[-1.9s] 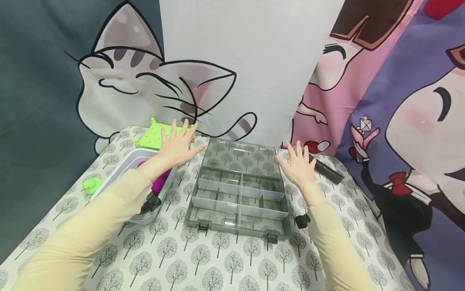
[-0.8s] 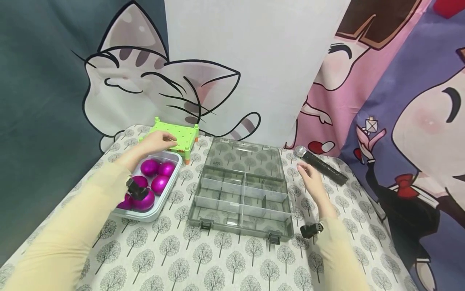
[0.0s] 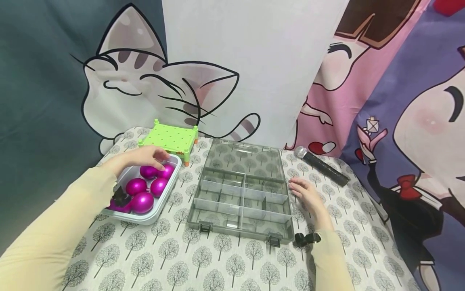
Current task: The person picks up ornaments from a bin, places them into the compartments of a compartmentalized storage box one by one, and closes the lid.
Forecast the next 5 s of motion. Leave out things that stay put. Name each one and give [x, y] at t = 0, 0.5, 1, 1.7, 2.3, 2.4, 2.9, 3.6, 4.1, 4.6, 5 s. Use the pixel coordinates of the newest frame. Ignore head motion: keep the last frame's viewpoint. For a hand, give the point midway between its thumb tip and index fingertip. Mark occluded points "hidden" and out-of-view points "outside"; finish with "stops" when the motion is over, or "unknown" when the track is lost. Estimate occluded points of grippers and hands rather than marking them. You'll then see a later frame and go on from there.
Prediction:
magenta ball ornament: [166, 171] [166, 171] [166, 171] [168, 171] [167, 172] [167, 171] [163, 167] [168, 150] [196, 144] [228, 149] [250, 158]
left hand: [166, 164] [164, 169] [164, 171] [167, 173] [168, 175] [168, 175] [165, 169] [170, 150] [197, 143] [230, 149] [253, 158]

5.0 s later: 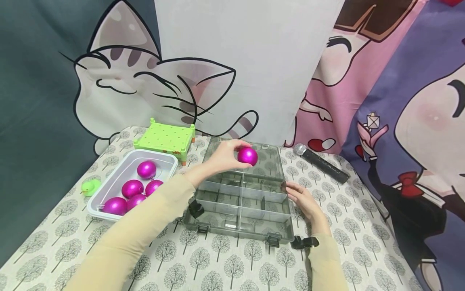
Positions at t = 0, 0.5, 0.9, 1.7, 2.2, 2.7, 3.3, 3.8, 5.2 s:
magenta ball ornament: [248, 157] [262, 172] [265, 178] [264, 182] [264, 183] [264, 184] [258, 187] stops
left hand: [251, 157] [266, 172] [270, 178] [269, 182] [268, 184] [268, 184] [267, 184] [258, 183] [159, 153]

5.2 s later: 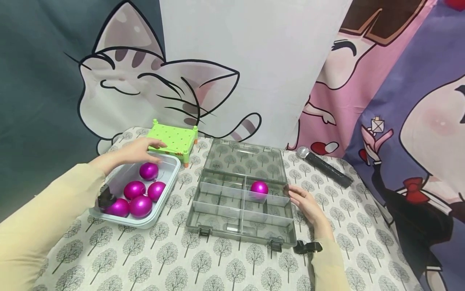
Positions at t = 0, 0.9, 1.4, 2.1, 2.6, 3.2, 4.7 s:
magenta ball ornament: [149, 171] [149, 171] [149, 171] [148, 172] [149, 173] [150, 172] [172, 146]
left hand: [162, 154] [151, 163] [151, 169] [151, 174] [151, 176] [151, 176] [175, 148]

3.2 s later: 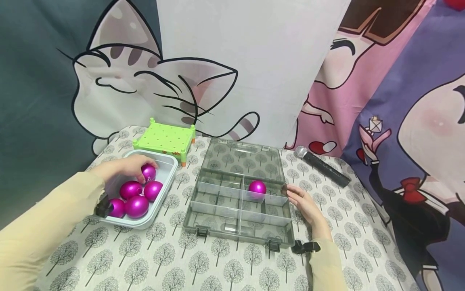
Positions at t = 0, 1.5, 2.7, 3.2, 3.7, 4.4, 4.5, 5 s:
magenta ball ornament: [147, 172] [169, 146] [213, 158] [218, 169] [221, 174] [224, 182] stops
left hand: [148, 176] [172, 148] [218, 160] [225, 172] [226, 177] [225, 180] stops

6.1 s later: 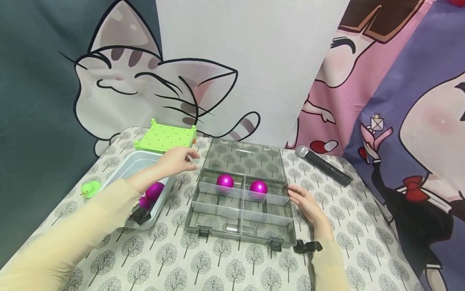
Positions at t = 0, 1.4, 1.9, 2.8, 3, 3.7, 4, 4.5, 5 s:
magenta ball ornament: [155, 192] [155, 192] [155, 192] [156, 190] [156, 191] [157, 188] [157, 184] [156, 175] [162, 165]
left hand: [197, 163] [155, 174] [157, 185] [158, 192] [158, 192] [158, 191] [159, 187] [158, 178] [165, 166]

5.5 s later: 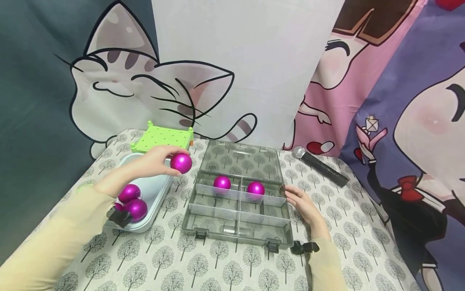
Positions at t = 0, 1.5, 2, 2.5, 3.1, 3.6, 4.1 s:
magenta ball ornament: [181, 163] [264, 191] [278, 201] [279, 206] stops
left hand: [183, 164] [269, 195] [284, 205] [283, 210] stops

